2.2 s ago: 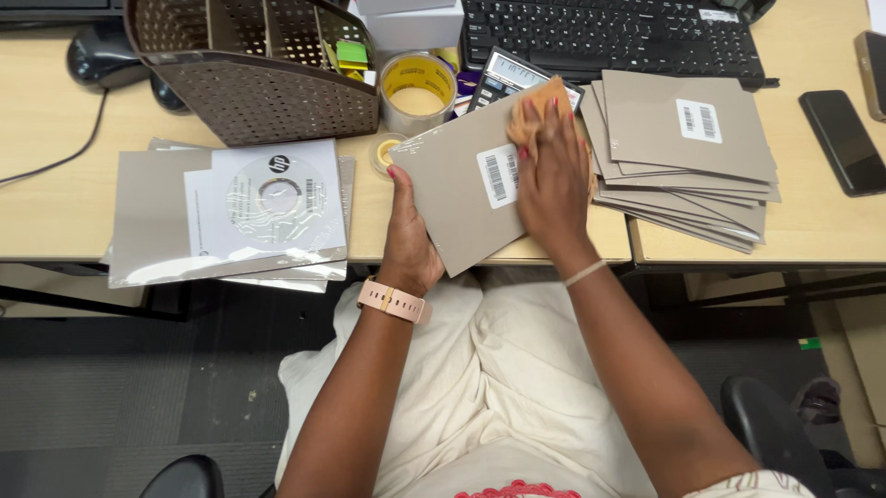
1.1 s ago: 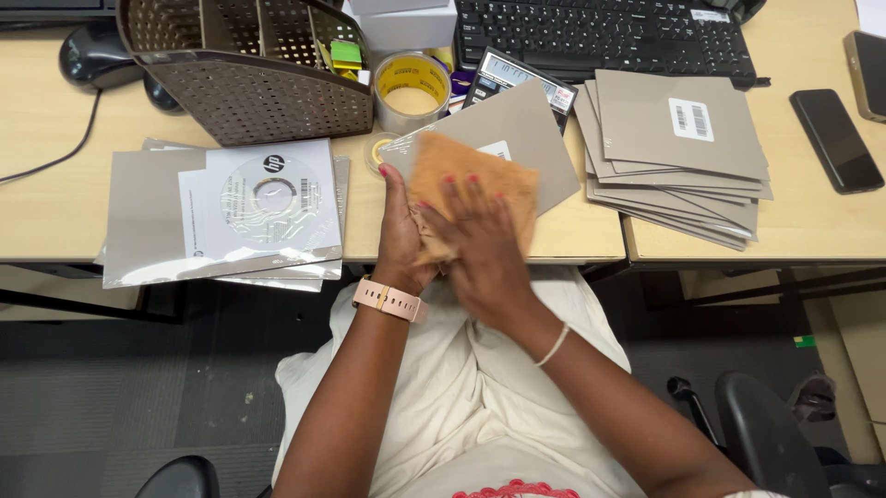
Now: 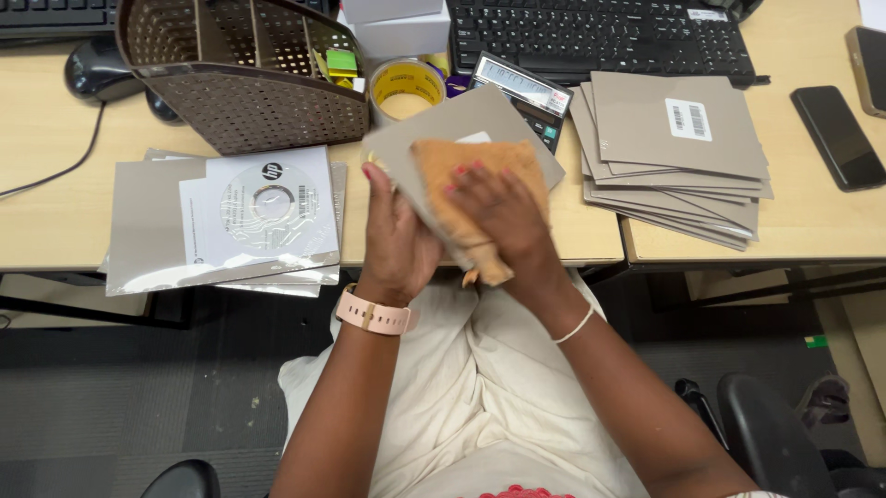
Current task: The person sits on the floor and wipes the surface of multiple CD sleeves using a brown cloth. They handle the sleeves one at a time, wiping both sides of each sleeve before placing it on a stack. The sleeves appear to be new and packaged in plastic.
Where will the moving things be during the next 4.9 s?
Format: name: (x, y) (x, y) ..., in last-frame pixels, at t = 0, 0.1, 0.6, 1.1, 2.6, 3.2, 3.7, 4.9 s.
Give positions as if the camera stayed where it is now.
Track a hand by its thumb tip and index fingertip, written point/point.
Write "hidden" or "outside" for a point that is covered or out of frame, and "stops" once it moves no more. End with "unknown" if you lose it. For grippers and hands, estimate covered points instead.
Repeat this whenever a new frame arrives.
orange-brown cloth: (480, 198) (498, 173) (567, 186) (563, 149) (509, 167) (509, 167) (509, 167) (513, 178)
plastic-wrapped grey CD sleeve: (464, 173) (475, 166) (461, 117) (270, 207) (267, 218) stops
plastic-wrapped grey CD sleeve: (676, 123) (676, 123) (676, 123) (676, 123) (676, 123) (670, 127) (775, 80) (443, 123)
left hand: (362, 165)/(439, 141) (386, 163)/(444, 130) (369, 175)/(353, 148) (168, 228)/(141, 202) (516, 201)/(498, 141) (514, 197)/(496, 143) (511, 196)/(493, 141) (373, 166)/(404, 145)
right hand: (453, 256)/(454, 182) (486, 239)/(497, 162) (596, 145)/(563, 130) (620, 138)/(597, 118) (588, 151)/(631, 111) (587, 190)/(612, 144) (800, 110)/(812, 86) (464, 228)/(492, 156)

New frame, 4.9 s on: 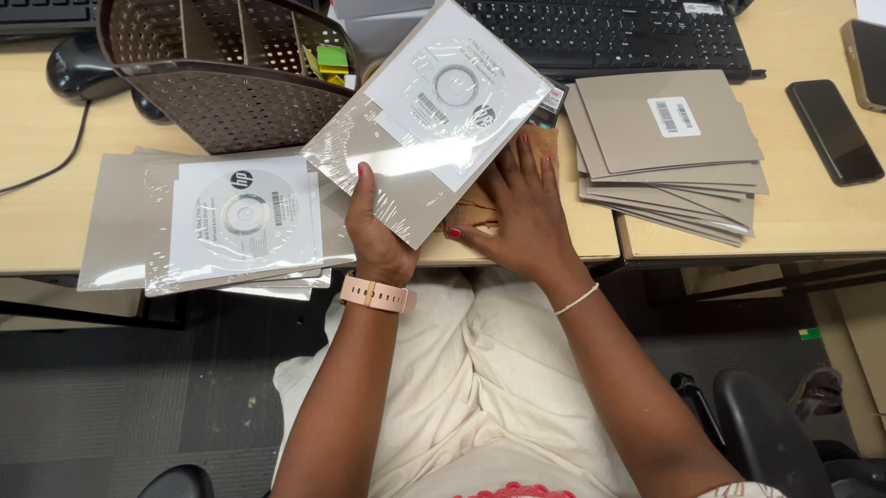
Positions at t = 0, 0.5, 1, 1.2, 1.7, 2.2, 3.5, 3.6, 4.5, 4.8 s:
orange-brown cloth: (501, 177) (551, 160) (641, 123) (517, 139) (504, 148) (475, 147) (448, 163) (469, 139) (516, 132) (484, 178)
plastic-wrapped grey CD sleeve: (429, 122) (436, 131) (444, 156) (459, 171) (465, 173) (468, 174) (469, 179) (468, 176) (465, 173) (462, 171)
left hand: (359, 166)/(391, 144) (353, 167)/(389, 144) (382, 169)/(407, 154) (408, 175)/(433, 160) (392, 164)/(434, 150) (393, 167)/(434, 148) (387, 166)/(433, 145) (388, 165)/(434, 144) (382, 162)/(418, 129) (382, 164)/(415, 130)
right hand: (452, 227)/(480, 155) (567, 163)/(558, 142) (649, 161)/(641, 137) (517, 180)/(518, 139) (475, 186)/(490, 113) (445, 175)/(457, 106) (423, 207)/(430, 140) (436, 173)/(449, 108) (483, 154)/(510, 89) (455, 218)/(473, 150)

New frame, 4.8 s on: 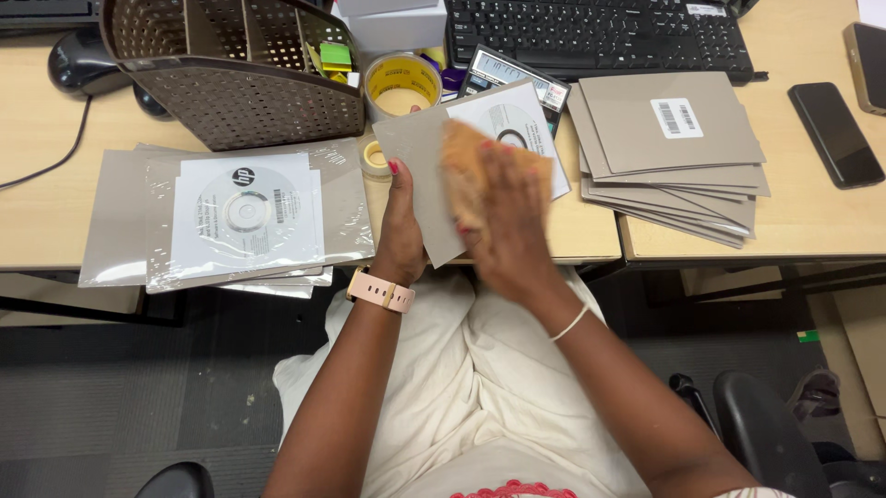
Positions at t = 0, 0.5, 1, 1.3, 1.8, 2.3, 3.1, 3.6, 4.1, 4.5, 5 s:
orange-brown cloth: (491, 177) (520, 129) (457, 168) (516, 136) (465, 164) (470, 165) (467, 168) (468, 187) (508, 153) (516, 141) (484, 142)
right hand: (461, 217)/(481, 148) (488, 156)/(518, 92) (427, 216)/(422, 151) (483, 166)/(501, 108) (439, 212)/(437, 148) (443, 212)/(451, 146) (445, 215)/(440, 154) (444, 229)/(441, 169) (470, 186)/(491, 124) (480, 171)/(497, 119) (452, 183)/(456, 123)

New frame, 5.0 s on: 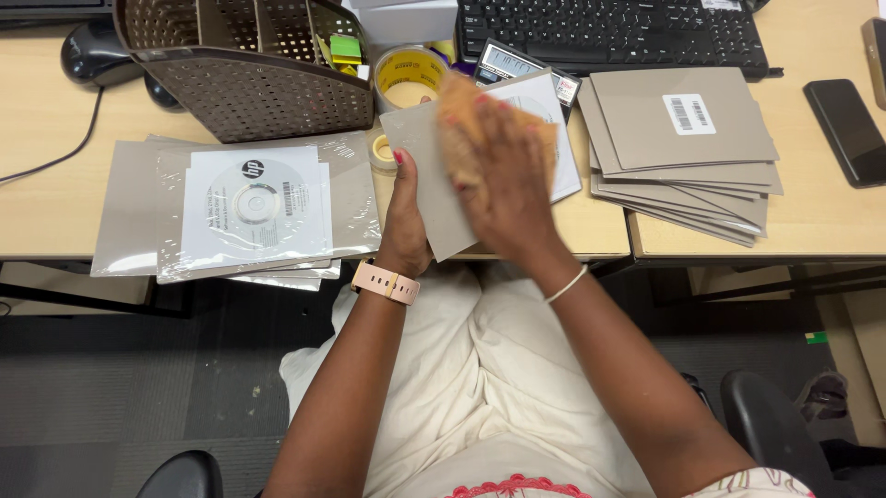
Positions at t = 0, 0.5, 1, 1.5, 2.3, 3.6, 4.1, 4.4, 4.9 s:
orange-brown cloth: (491, 136) (464, 182) (462, 185) (626, 172) (634, 139) (526, 152) (514, 139) (503, 167) (496, 162)
plastic-wrapped grey CD sleeve: (479, 163) (473, 157) (465, 159) (584, 83) (496, 124) (478, 164) stops
left hand: (397, 150)/(437, 123) (387, 152)/(423, 116) (366, 153)/(410, 116) (435, 163)/(428, 116) (414, 154)/(431, 137) (405, 153)/(424, 109) (399, 154)/(440, 125) (388, 152)/(426, 111) (394, 154)/(447, 130)
right hand: (459, 177)/(463, 116) (433, 238)/(427, 172) (445, 254)/(421, 182) (642, 120)/(639, 93) (682, 132)/(649, 107) (481, 180)/(506, 120) (480, 172)/(483, 104) (456, 210)/(456, 148) (444, 196)/(452, 130)

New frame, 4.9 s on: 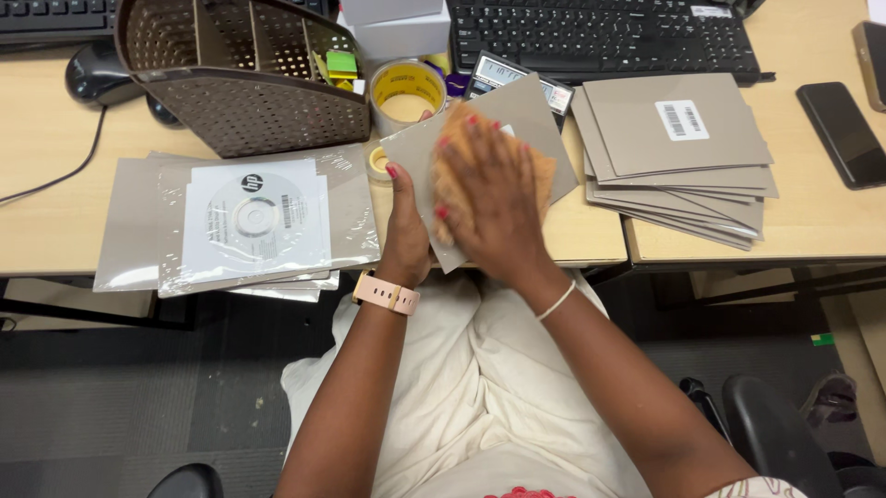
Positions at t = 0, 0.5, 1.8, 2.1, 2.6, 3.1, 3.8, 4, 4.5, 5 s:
orange-brown cloth: (490, 170) (505, 178) (465, 208) (446, 158) (472, 190) (500, 182) (511, 184) (481, 186) (490, 200) (537, 172)
left hand: (390, 164)/(443, 140) (388, 163)/(424, 121) (362, 176)/(410, 115) (377, 178)/(414, 137) (379, 168)/(421, 118) (395, 164)/(423, 118) (389, 164)/(420, 119) (388, 166)/(421, 123) (388, 165)/(420, 121) (397, 163)/(426, 122)
right hand: (440, 204)/(447, 140) (473, 199)/(474, 143) (434, 250)/(411, 196) (414, 188)/(379, 141) (438, 223)/(419, 171) (460, 204)/(460, 147) (480, 211)/(475, 159) (450, 224)/(421, 168) (457, 229)/(439, 177) (503, 178)/(513, 124)

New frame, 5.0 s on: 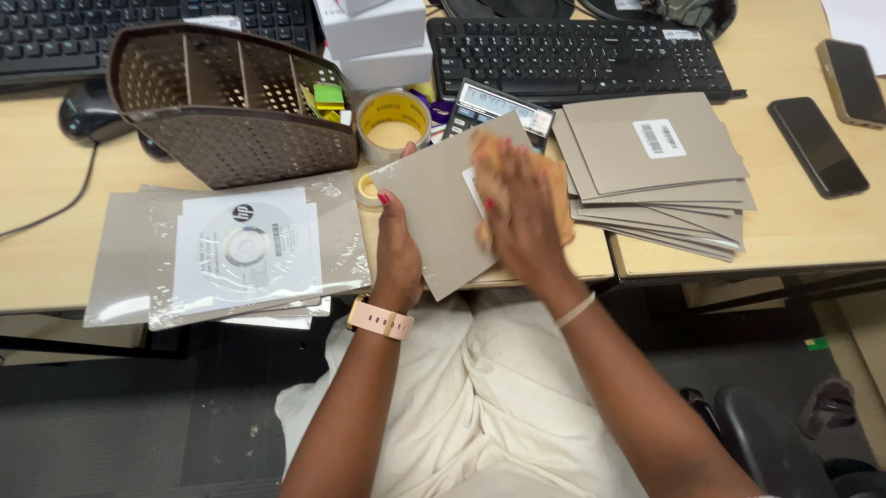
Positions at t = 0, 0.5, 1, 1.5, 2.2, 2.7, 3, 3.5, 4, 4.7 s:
orange-brown cloth: (521, 191) (523, 169) (507, 156) (475, 206) (477, 211) (502, 181) (475, 201) (461, 199) (495, 165) (494, 178)
left hand: (383, 187)/(412, 146) (385, 186)/(412, 149) (386, 190)/(416, 151) (385, 190)/(415, 150) (381, 189)/(408, 150) (389, 191)/(420, 155) (381, 188)/(415, 153) (398, 188)/(418, 155) (394, 190)/(424, 159) (385, 187)/(416, 152)
right hand: (488, 197)/(496, 146) (498, 177)/(500, 131) (466, 167)/(455, 117) (443, 262)/(420, 205) (449, 258)/(420, 227) (466, 191)/(475, 137) (450, 236)/(436, 189) (434, 232)/(423, 180) (463, 178)/(464, 126) (456, 192)/(463, 137)

